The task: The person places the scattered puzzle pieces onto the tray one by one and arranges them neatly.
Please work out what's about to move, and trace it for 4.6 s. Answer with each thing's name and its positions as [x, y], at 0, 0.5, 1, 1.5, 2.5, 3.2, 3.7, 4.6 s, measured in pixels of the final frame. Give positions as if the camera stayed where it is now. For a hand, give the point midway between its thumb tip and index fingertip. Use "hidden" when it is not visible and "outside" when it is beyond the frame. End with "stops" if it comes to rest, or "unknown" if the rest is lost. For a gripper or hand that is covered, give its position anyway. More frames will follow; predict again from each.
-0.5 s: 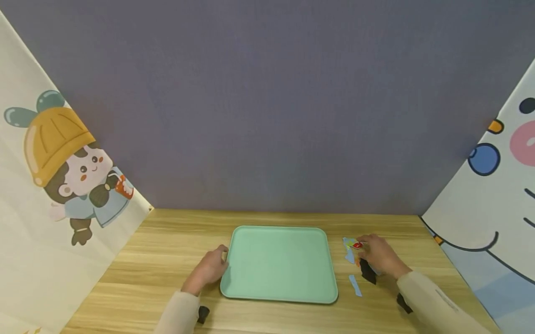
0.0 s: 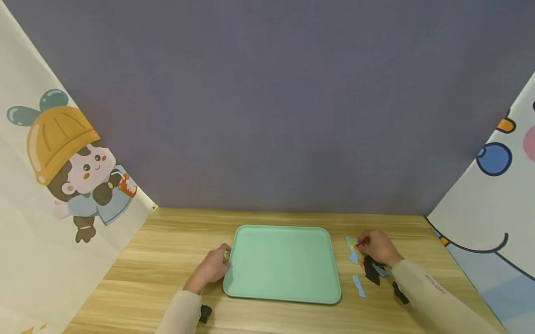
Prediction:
blue puzzle piece with red and green pattern: [354, 243] [343, 233] [308, 236] [286, 228] [260, 237] stops
blue puzzle piece with yellow tip: [354, 255] [354, 255] [354, 255] [354, 255] [354, 255] [354, 255] [354, 255] [357, 226]
left hand: [231, 258] [232, 259] [236, 259] [243, 250] stops
right hand: [363, 248] [349, 240] [312, 241] [291, 232] [265, 243] [303, 223] [356, 231] [357, 236]

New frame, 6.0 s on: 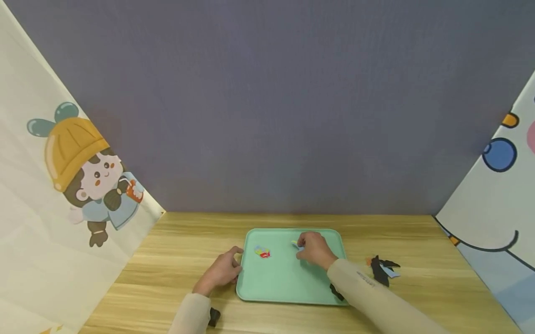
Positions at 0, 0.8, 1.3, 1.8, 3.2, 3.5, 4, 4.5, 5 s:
long light blue puzzle piece: [365, 286] [365, 286] [365, 286] [365, 286] [365, 287] [365, 284] [362, 276] [347, 263] [323, 249]
right hand: [300, 253] [294, 254] [304, 245] [326, 238] [363, 286] [365, 290] [366, 282] [349, 268] [326, 255]

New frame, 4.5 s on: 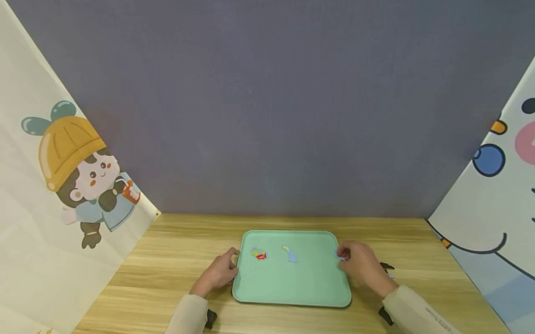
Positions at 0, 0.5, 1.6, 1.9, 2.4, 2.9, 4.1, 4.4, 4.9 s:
long light blue puzzle piece: [341, 255] [318, 243] [304, 247] stops
small light blue puzzle piece: [386, 269] [386, 269] [386, 269] [386, 269] [386, 269] [386, 269] [382, 271] [383, 267] [361, 258]
right hand: [343, 262] [321, 249] [307, 253] [312, 245] [336, 243] [370, 252] [389, 280] [388, 275] [361, 264]

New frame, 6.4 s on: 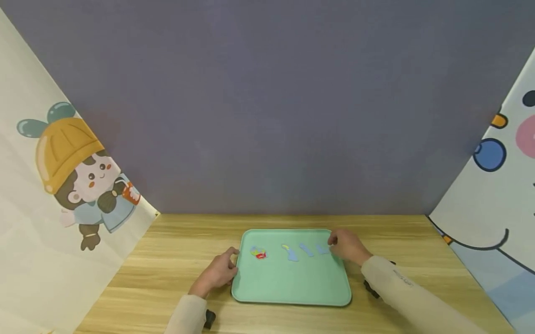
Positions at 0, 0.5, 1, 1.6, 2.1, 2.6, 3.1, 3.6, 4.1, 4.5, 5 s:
large blue-yellow puzzle piece with black back: [374, 274] [374, 274] [374, 273] [376, 273] [381, 289] [376, 286] [369, 280] [326, 270] [279, 271] [262, 275] [264, 277]
right hand: [334, 249] [371, 265] [375, 271] [379, 270] [383, 304] [380, 296] [378, 296] [332, 284] [284, 284] [266, 287] [279, 273]

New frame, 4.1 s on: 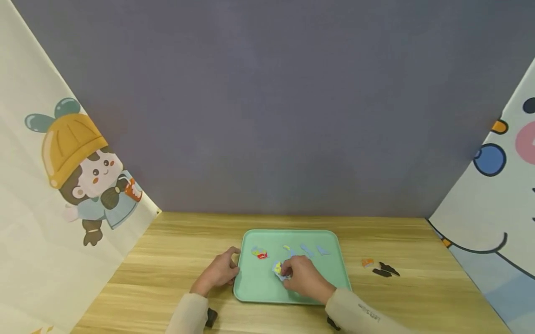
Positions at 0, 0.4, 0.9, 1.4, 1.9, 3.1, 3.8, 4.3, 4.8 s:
large blue-yellow puzzle piece with black back: [281, 271] [263, 274] stops
small orange puzzle piece: [368, 263] [368, 263] [368, 263] [368, 263] [368, 263] [364, 259] [325, 261] [288, 276] [287, 277]
right hand: [286, 283] [268, 286] [281, 272] [325, 262] [370, 261] [366, 264] [328, 266] [292, 280] [290, 283]

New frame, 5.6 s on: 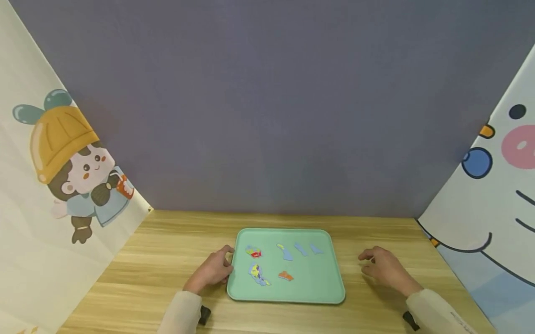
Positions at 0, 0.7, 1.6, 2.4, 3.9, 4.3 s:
long orange puzzle piece with black back: [382, 270] [381, 270] [367, 271] [310, 276] stops
right hand: [365, 269] [380, 275] [371, 281] [314, 285] [376, 274] [375, 275]

